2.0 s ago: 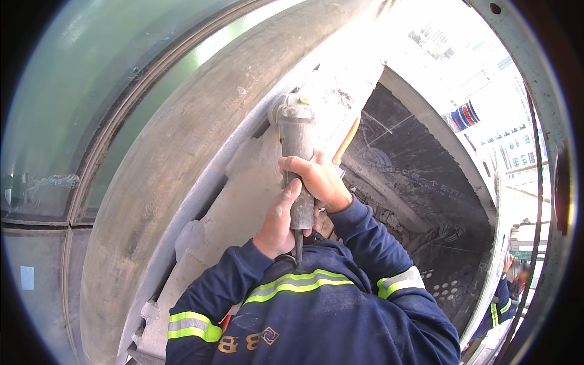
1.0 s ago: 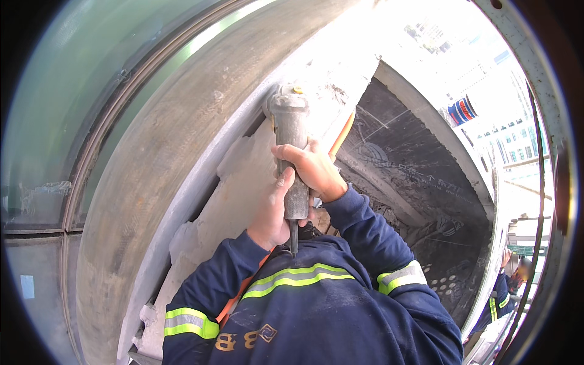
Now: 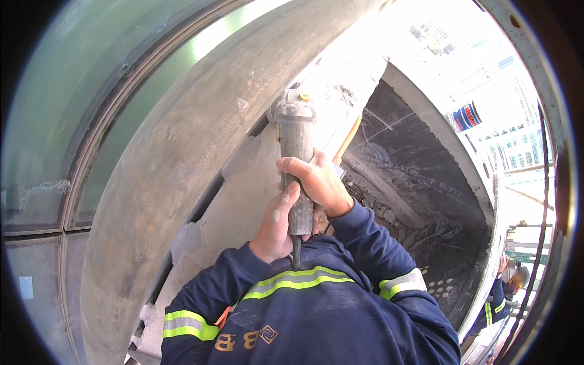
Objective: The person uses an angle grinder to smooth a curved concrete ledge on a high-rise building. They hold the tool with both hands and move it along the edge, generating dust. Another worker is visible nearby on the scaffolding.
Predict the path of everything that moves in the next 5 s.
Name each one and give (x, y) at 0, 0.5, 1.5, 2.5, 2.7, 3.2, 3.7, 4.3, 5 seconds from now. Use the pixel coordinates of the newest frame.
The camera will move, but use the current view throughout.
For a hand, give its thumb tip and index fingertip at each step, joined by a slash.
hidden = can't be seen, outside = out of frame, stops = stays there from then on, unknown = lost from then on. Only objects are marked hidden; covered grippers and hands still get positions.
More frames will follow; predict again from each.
grey angle grinder: (297, 151) (301, 134) (293, 164) (302, 136) (301, 146) (293, 168) (296, 162) (301, 141) (296, 159)
left hand: (290, 181)/(315, 198) (296, 156)/(318, 174) (288, 196)/(313, 209) unknown
right hand: (284, 162)/(287, 163) (289, 139)/(289, 143) (282, 176)/(284, 175) (291, 145)/(290, 144) (290, 159)/(291, 156) (280, 182)/(281, 172) (283, 173)/(284, 168) (289, 149)/(288, 151) (286, 172)/(284, 171)

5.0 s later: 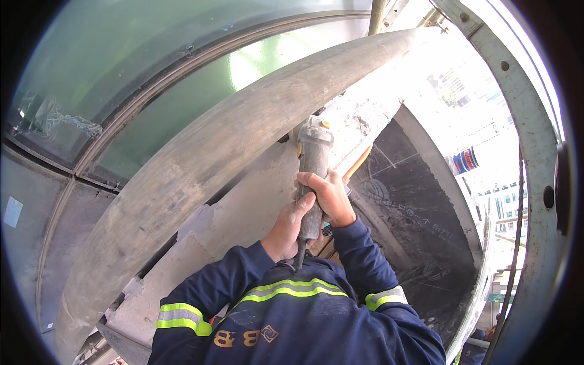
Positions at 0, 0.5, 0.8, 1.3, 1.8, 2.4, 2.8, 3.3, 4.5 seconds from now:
grey angle grinder: (314, 169) (366, 168) (385, 195) (400, 235) (398, 239) (396, 243) (399, 259) (395, 254) (386, 244)
left hand: (307, 192)/(321, 209) (353, 189)/(356, 207) (367, 214)/(368, 234) (377, 271)/(377, 256) (367, 279)/(371, 249) (359, 278)/(358, 258) (356, 290)/(360, 269) (358, 284)/(359, 275) (362, 272)/(362, 264)
right hand: (303, 178)/(301, 178) (354, 174)/(351, 173) (371, 199)/(370, 192) (393, 233)/(387, 231) (384, 241)/(378, 238) (404, 240)/(390, 235) (413, 260)/(389, 251) (403, 260)/(390, 243) (382, 239)/(382, 234)

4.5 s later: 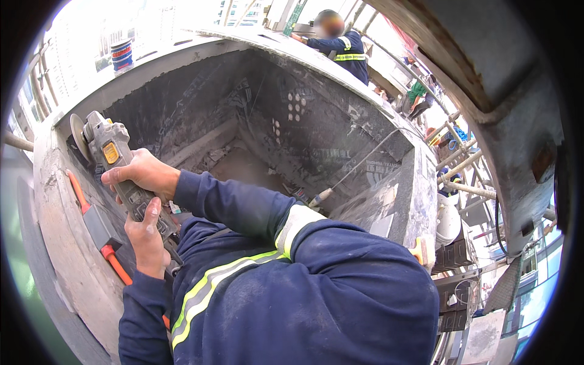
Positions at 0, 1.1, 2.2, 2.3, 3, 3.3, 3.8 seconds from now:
grey angle grinder: (121, 171) (116, 153) (72, 241) (72, 243) (64, 248) stops
left hand: (154, 198)/(154, 196) (166, 191)/(153, 183) (87, 251)/(101, 242) (84, 253)/(101, 243) (69, 262)/(94, 245) (66, 263)/(90, 247) (65, 263)/(88, 248)
right hand: (106, 179)/(112, 176) (131, 194)/(122, 186) (81, 260)/(82, 254) (80, 262)/(82, 256) (68, 262)/(74, 259) (66, 264)/(73, 260) (66, 264)/(73, 255)

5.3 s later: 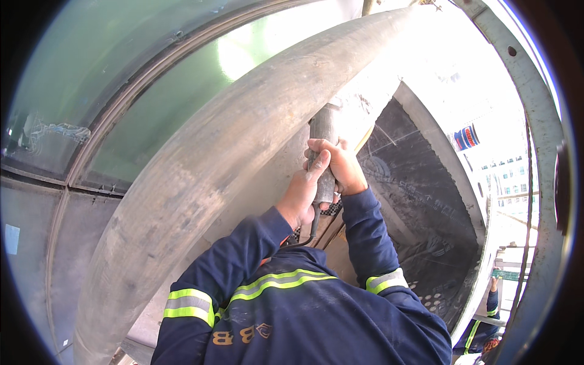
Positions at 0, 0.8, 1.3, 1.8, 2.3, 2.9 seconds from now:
grey angle grinder: (323, 141) (318, 160) (322, 155) (320, 148) (313, 166) (318, 156)
left hand: (322, 149)/(330, 165) (314, 171)/(324, 188) (323, 158)/(328, 176) (318, 158)/(327, 177) (310, 183)/(321, 197) (317, 171)/(326, 187)
right hand: (313, 145)/(315, 144) (306, 168)/(302, 165) (311, 164)/(304, 155) (309, 152)/(307, 152) (300, 175)/(300, 173) (306, 169)/(302, 163)

